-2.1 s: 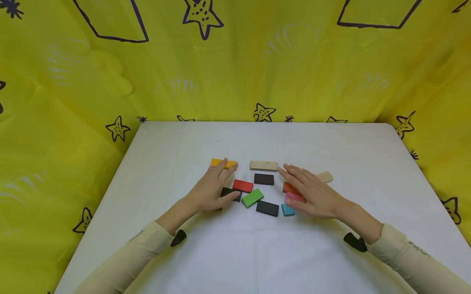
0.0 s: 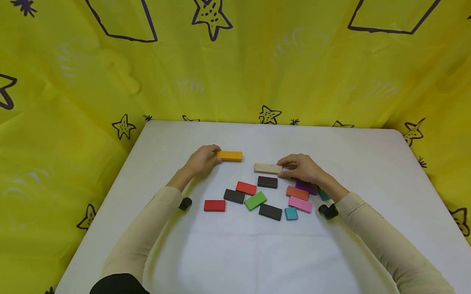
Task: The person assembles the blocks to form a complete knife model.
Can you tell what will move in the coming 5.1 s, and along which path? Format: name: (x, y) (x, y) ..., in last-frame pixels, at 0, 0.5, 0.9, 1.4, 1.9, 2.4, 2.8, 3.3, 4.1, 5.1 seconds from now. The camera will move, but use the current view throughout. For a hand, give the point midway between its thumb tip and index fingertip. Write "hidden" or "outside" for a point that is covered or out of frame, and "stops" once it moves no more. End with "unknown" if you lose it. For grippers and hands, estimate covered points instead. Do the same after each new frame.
long natural wood block: (268, 168) (268, 168) (268, 169) (268, 168) (267, 165) (263, 156) (259, 155) stops
right hand: (282, 170) (282, 169) (282, 169) (282, 170) (281, 168) (276, 159) (273, 156) (270, 156) (269, 155) (286, 162)

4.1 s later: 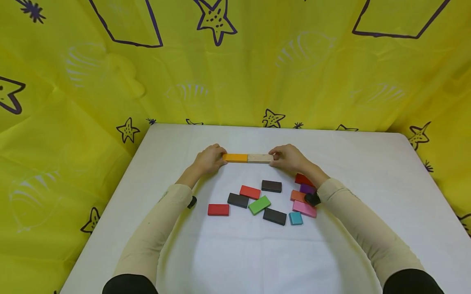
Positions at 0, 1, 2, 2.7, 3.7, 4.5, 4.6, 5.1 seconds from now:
dark brown block: (272, 186) (272, 186) (272, 186) (272, 186) (277, 180) (285, 164) (285, 163) (285, 160)
right hand: (273, 159) (290, 166) (286, 187) (281, 188) (286, 182) (295, 166) (295, 164) (295, 160)

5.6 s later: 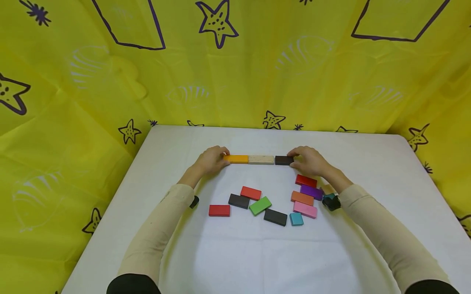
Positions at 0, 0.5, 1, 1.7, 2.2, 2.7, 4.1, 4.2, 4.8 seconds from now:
red block: (306, 180) (306, 180) (306, 180) (306, 180) (306, 180) (306, 180) (306, 178) (306, 176) (306, 166)
right hand: (293, 161) (292, 160) (291, 161) (291, 159) (302, 164) (313, 177) (316, 181) (316, 178) (316, 167)

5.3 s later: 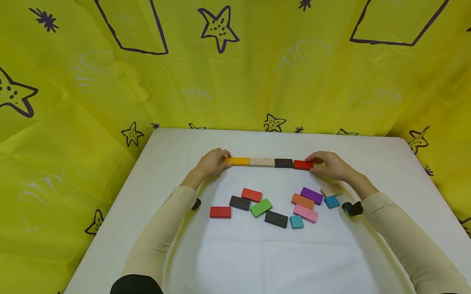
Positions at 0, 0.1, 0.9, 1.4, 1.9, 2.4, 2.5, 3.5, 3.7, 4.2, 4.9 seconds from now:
short natural wood block: (331, 191) (331, 191) (331, 191) (331, 191) (331, 191) (331, 191) (331, 191) (333, 192) (333, 192) (333, 190) (331, 179)
right hand: (313, 166) (312, 165) (309, 164) (311, 164) (320, 169) (329, 181) (330, 183) (343, 192) (344, 194) (343, 193) (339, 182)

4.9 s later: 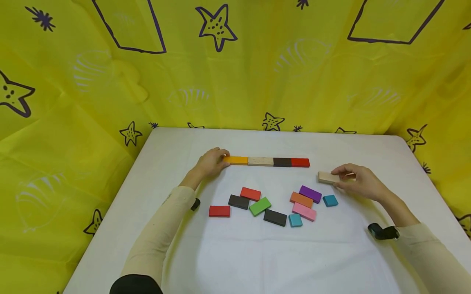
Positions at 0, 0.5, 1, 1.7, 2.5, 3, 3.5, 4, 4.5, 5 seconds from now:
short natural wood block: (329, 177) (324, 171) (322, 167) (319, 162) stops
right hand: (338, 180) (333, 173) (331, 168) (327, 165) (326, 165) (330, 164) (325, 180) (321, 192) (319, 199) (319, 198)

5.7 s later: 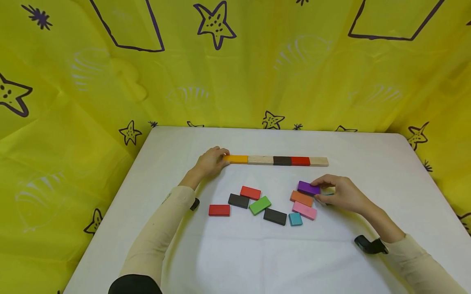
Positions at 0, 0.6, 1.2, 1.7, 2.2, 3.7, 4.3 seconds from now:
purple block: (309, 189) (295, 183) (281, 177) (277, 173) (274, 171) stops
right hand: (318, 193) (305, 186) (290, 180) (284, 174) (282, 173) (283, 170) (290, 172)

